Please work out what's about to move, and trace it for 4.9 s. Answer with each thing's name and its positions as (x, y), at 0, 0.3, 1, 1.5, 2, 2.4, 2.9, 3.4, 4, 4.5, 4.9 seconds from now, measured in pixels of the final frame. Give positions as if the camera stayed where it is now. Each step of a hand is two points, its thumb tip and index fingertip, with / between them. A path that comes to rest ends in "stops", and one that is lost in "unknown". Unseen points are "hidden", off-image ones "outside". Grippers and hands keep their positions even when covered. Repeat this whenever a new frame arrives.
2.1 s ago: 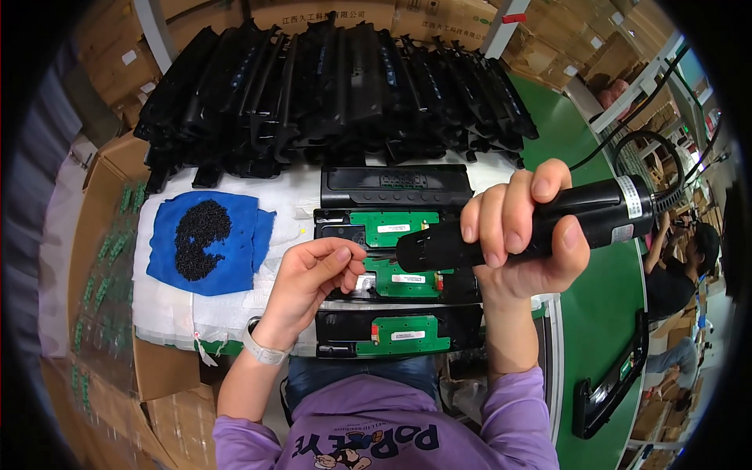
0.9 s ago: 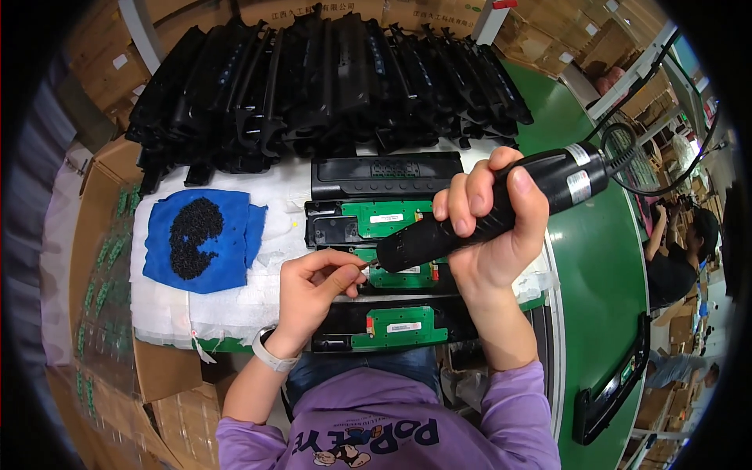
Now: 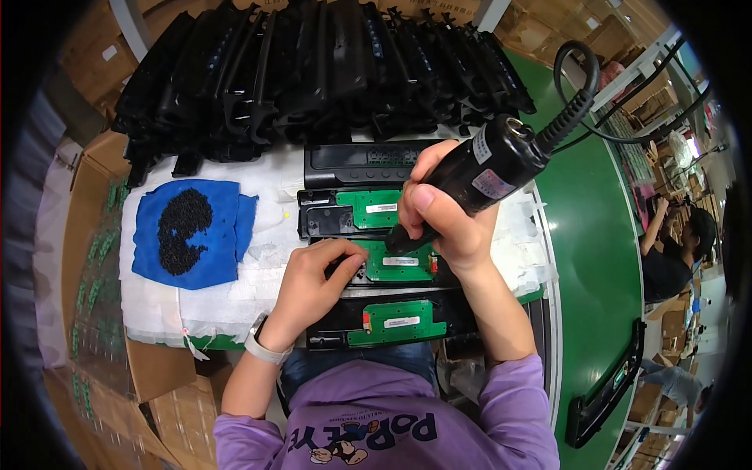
black electric screwdriver: (464, 182) (444, 189) (510, 214) (501, 211) (505, 176) (487, 170) (513, 175) (521, 221) (525, 195) (494, 191) (490, 196)
left hand: (358, 258)/(359, 254) (357, 258)/(359, 255) (356, 265)/(362, 262) (360, 269)/(366, 269) (352, 251)/(354, 246) (354, 252)/(356, 247) (348, 244)/(345, 250) (363, 276)/(365, 268) (263, 229)/(251, 210) (173, 233)/(168, 233) (185, 219)/(190, 226)
right hand: (413, 193)/(419, 173) (383, 210)/(397, 191) (542, 193)/(505, 167) (526, 185)/(503, 164) (473, 174)/(469, 157) (442, 177)/(446, 170) (476, 175)/(468, 158) (558, 200)/(519, 174) (497, 188)/(487, 172) (447, 200)/(453, 186) (437, 213)/(444, 192)

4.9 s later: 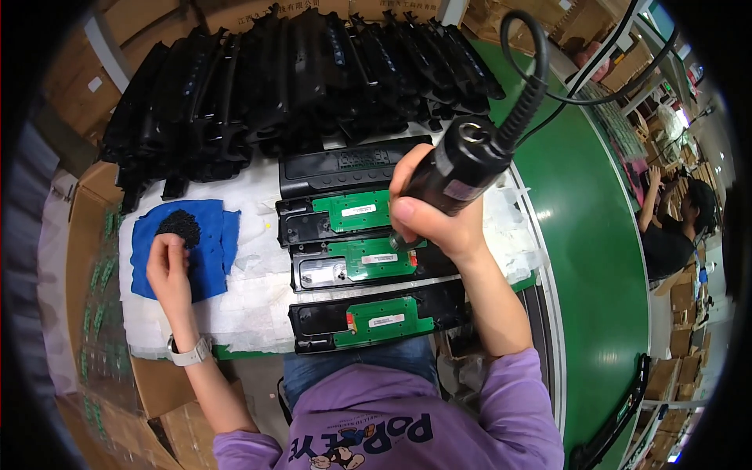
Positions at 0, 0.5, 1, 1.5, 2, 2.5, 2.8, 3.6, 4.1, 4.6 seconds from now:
black electric screwdriver: (449, 182) (486, 237) (468, 241) (460, 248) (457, 233) (422, 224) (395, 214) (456, 227) (447, 225) (464, 223)
left hand: (176, 236)/(181, 243) (301, 272)/(304, 262) (314, 278)/(314, 270) (316, 279)/(316, 271) (321, 282)/(327, 274) (285, 252)/(298, 258) (296, 254)/(305, 258) (321, 278)/(326, 274) (333, 293)/(334, 271) (306, 275)/(316, 266)
right hand: (395, 205)/(404, 185) (561, 243)/(509, 181) (548, 242)/(500, 192) (527, 263)/(488, 201) (505, 220)/(464, 183) (365, 248)/(372, 217) (333, 247)/(350, 223) (517, 220)/(464, 183) (491, 198)/(452, 171) (426, 233)/(428, 208)

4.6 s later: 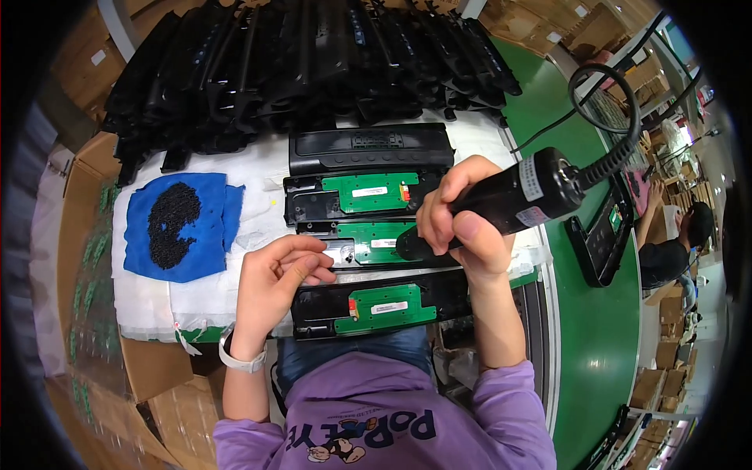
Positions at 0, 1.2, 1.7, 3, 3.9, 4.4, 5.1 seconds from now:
black electric screwdriver: (488, 209) (500, 224) (499, 217) (504, 237) (510, 206) (497, 206) (516, 225)
left hand: (311, 256)/(321, 247) (341, 275)/(343, 262) (350, 283)/(348, 268) (365, 292)/(359, 284) (174, 222)/(168, 221) (180, 208)/(177, 214) (352, 276)/(347, 271)
right hand: (449, 217)/(451, 191) (551, 214)/(511, 182) (533, 192)/(499, 165) (535, 236)/(497, 201) (482, 206)/(481, 186) (441, 221)/(456, 198) (569, 213)/(537, 178)

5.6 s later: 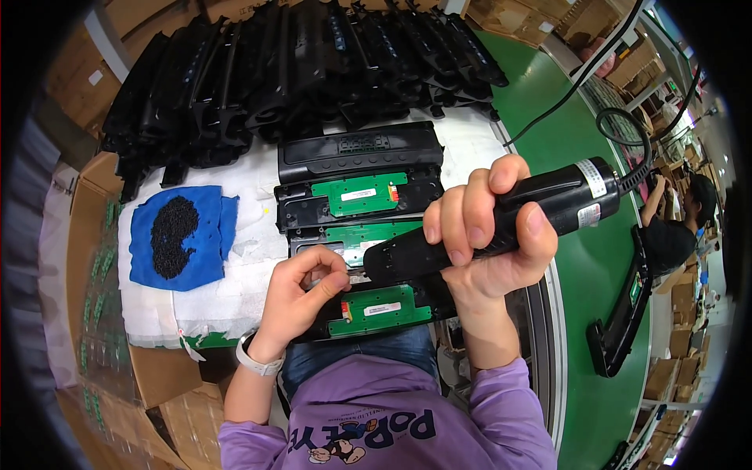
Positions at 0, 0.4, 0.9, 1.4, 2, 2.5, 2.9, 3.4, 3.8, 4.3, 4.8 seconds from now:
black electric screwdriver: (496, 224) (522, 182) (516, 156) (485, 152) (598, 227) (570, 243) (557, 225) (493, 187) (501, 187) stops
black plastic housing with green circuit board: (370, 244) (376, 244) (379, 246) (374, 244) (372, 196) stops
black plastic housing with green circuit board: (372, 307) (372, 307) (372, 307) (372, 307) (372, 307) (372, 307) (381, 275) (380, 253) stops
left hand: (348, 282)/(343, 276) (357, 278)/(348, 248) (348, 268)/(338, 235) (352, 276)/(339, 239) (347, 233)/(333, 215) (363, 280)/(359, 244) (366, 310)/(375, 270) (396, 354)/(408, 334) (371, 411)/(397, 407) (285, 441)/(302, 466) outside
right hand: (548, 211)/(501, 180) (535, 159)/(504, 143) (485, 152)/(478, 140) (436, 163)/(445, 154) (631, 218)/(613, 192) (598, 234)/(578, 211) (582, 206)/(563, 180) (486, 167)/(492, 166) (490, 167)/(495, 165) stops

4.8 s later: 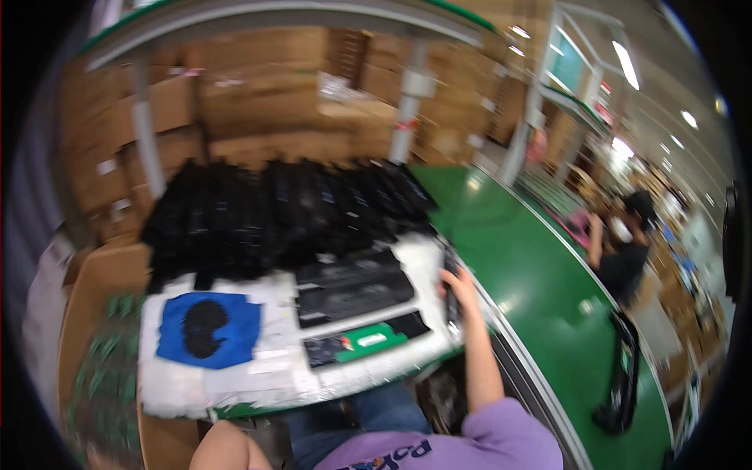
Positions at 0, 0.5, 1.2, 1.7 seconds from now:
left hand: outside (252, 428)/(268, 418) (328, 375)/(299, 338) (329, 368)/(300, 334)
right hand: (442, 272)/(445, 271) (436, 280)/(441, 277) (411, 342)/(419, 311) (407, 341)/(412, 311)

